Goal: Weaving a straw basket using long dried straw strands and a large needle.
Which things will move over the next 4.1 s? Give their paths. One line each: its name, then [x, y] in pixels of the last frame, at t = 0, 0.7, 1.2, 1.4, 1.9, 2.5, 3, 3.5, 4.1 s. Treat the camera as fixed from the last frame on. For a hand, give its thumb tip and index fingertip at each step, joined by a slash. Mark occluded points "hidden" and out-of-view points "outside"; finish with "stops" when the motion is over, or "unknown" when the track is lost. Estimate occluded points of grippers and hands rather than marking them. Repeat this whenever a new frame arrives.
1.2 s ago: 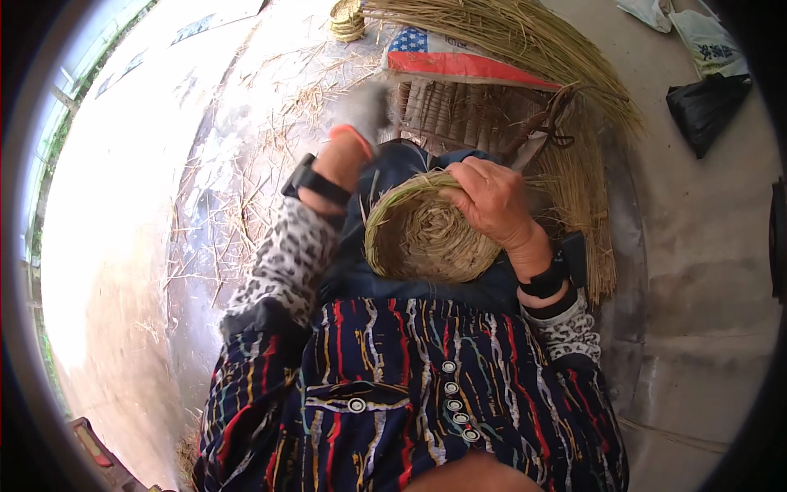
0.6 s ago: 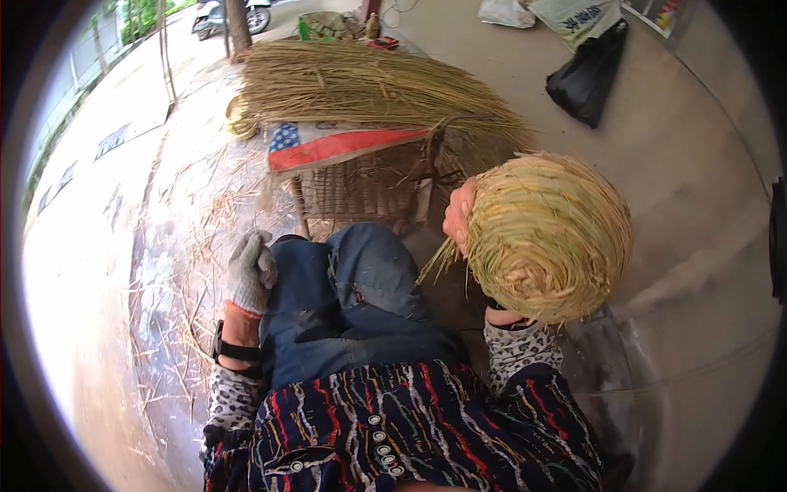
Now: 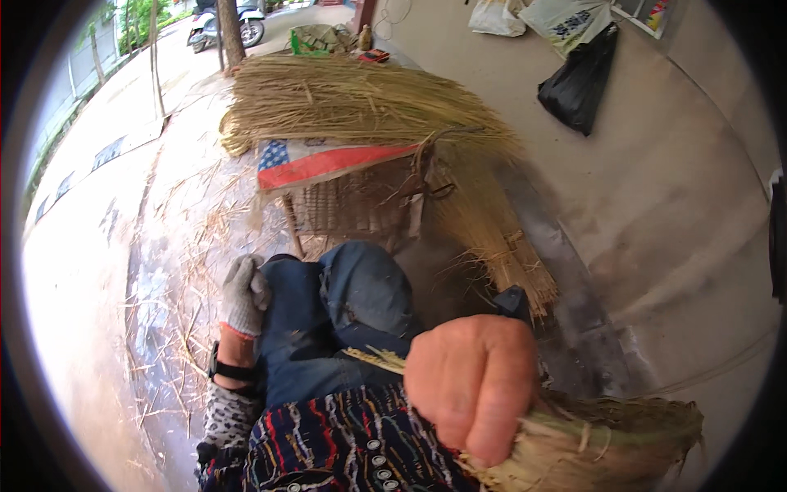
partly woven straw basket: [584, 448] [574, 453] [547, 470] [558, 475] [369, 278] [348, 315] [347, 315] [356, 307] [337, 308]
left hand: [245, 259]/[258, 262] [252, 255]/[265, 257] [255, 254]/[269, 258] [259, 254]/[270, 261] [255, 249]/[266, 246] [311, 276]/[299, 249] [315, 290]/[306, 261] [321, 290]/[313, 260] [260, 266]/[261, 252]
right hand: [582, 419]/[478, 459] [548, 471]/outside [470, 463]/[438, 468] [477, 473]/[443, 475] [391, 226]/[402, 219] [355, 266]/[369, 265] [356, 264]/[369, 266] [369, 257]/[375, 257] [459, 194]/[459, 196]

